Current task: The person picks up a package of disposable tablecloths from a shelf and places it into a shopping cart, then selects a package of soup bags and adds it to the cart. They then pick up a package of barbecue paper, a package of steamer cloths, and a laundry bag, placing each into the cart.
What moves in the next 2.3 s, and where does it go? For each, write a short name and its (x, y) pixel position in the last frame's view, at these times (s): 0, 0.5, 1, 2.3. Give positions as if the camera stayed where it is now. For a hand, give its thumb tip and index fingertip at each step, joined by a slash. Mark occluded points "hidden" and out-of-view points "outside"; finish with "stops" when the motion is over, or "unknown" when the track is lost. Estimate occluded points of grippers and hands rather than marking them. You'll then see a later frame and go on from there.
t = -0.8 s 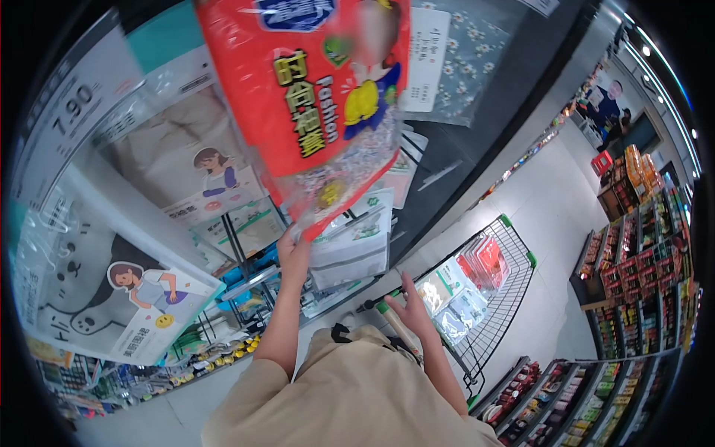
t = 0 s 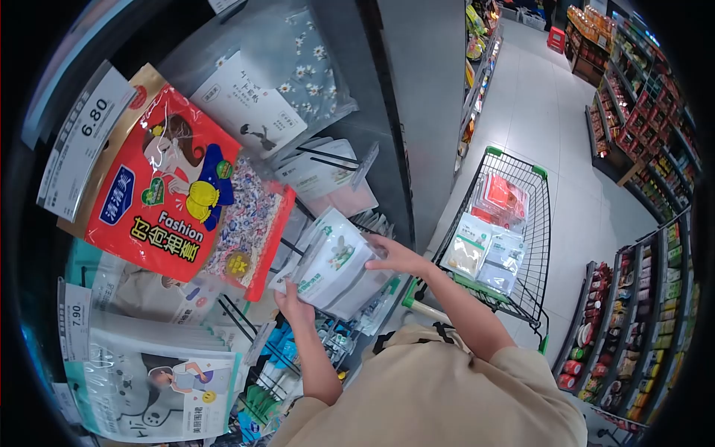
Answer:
white packaged mesh laundry bag: (338, 266) (366, 285) (450, 262) (500, 259)
left hand: (287, 279)/(285, 270) (314, 278)/(314, 270) (409, 236)/(407, 236) (455, 278)/(453, 269)
right hand: (367, 267)/(366, 235) (401, 303)/(405, 272) (473, 283)/(469, 272) (501, 276)/(509, 281)

